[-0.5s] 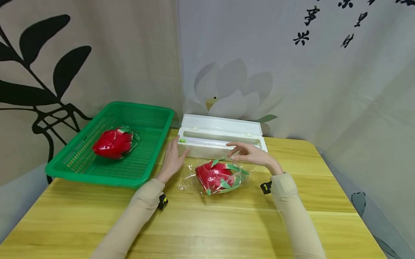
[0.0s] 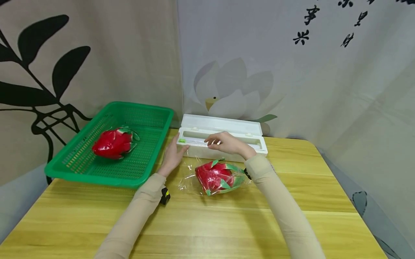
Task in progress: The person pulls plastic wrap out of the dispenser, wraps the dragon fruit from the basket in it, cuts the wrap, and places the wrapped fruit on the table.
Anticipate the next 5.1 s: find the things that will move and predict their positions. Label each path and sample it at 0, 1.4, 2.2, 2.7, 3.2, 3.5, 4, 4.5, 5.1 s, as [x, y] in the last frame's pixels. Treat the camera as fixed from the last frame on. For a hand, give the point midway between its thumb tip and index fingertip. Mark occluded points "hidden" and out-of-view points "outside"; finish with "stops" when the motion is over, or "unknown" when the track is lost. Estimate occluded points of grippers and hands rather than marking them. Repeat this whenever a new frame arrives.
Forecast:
green slide cutter: [183, 141] hidden hidden [185, 141] [186, 142] [186, 142] [187, 142] [212, 142] [256, 146]
right hand: [203, 145] [179, 145] [183, 144] [185, 143] [184, 144] [185, 144] [186, 143] [209, 144] [247, 148]

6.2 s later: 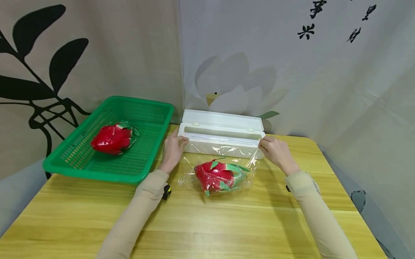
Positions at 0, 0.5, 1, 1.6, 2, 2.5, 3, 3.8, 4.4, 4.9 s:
clear plastic wrap sheet: [219, 166] [219, 170] [218, 177] [221, 180] [222, 181] stops
left hand: [184, 141] [185, 149] [192, 166] [197, 179] [197, 172] [198, 170] [196, 178] [195, 175] [194, 180] [194, 176]
right hand: [255, 147] [255, 154] [246, 174] [237, 178] [238, 173] [236, 171] [238, 174] stops

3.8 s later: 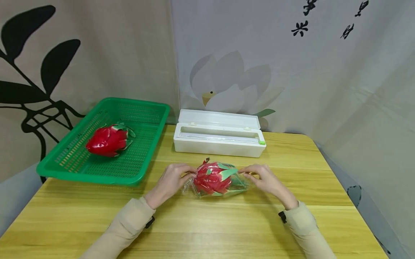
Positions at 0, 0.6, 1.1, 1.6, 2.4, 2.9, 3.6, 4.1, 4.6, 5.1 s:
red dragon fruit: [216, 179] [216, 179] [218, 180] [217, 176] [216, 174] [217, 174] [218, 169] [214, 168] stops
clear plastic wrap sheet: [217, 179] [217, 179] [219, 181] [218, 177] [218, 174] [218, 174] [219, 170] [214, 168] stops
left hand: [192, 175] [191, 180] [191, 176] [191, 171] [199, 175] [203, 170] [205, 161] [203, 161] [188, 144] [183, 142]
right hand: [236, 174] [232, 176] [234, 174] [233, 175] [226, 179] [227, 179] [227, 169] [213, 168] stops

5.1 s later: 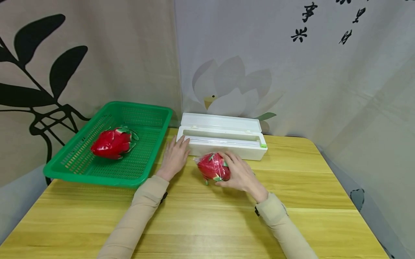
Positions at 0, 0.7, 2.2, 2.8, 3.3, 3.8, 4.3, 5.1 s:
red dragon fruit: [215, 167] [232, 167] [299, 166] [302, 165] [302, 166] [307, 170] stops
clear plastic wrap sheet: [215, 167] [232, 167] [299, 166] [302, 166] [306, 171] [311, 174] stops
left hand: [186, 145] [186, 144] [186, 145] [186, 145] [187, 145] [188, 140] [189, 140] [187, 134]
right hand: [213, 168] [231, 167] [297, 166] [299, 164] [297, 157] [269, 145] [250, 143] [249, 141]

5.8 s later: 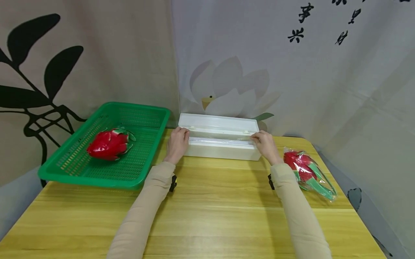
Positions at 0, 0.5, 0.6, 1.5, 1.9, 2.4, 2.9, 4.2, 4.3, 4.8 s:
clear plastic wrap sheet: [220, 137] [221, 135] [221, 135] [221, 133] [222, 131] [223, 128] [224, 127] [225, 122] stops
left hand: [186, 132] [187, 129] [187, 129] [186, 124] [186, 121] [186, 117] [187, 114] [187, 103] [186, 102] [187, 98]
right hand: [247, 139] [248, 135] [248, 135] [251, 131] [252, 128] [254, 124] [255, 121] [261, 109] [262, 108] [264, 103]

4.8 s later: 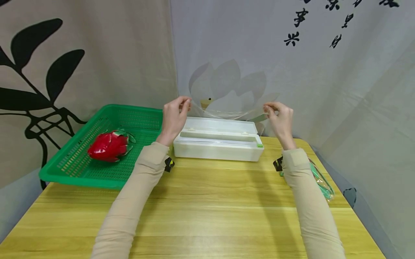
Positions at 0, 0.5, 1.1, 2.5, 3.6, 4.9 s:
clear plastic wrap sheet: [224, 121] [224, 119] [225, 116] [225, 104] [228, 98] [229, 94]
left hand: [187, 100] [187, 96] [184, 89] [181, 71] [178, 55] [172, 56]
right hand: [261, 105] [263, 101] [267, 95] [275, 78] [282, 63] [297, 67]

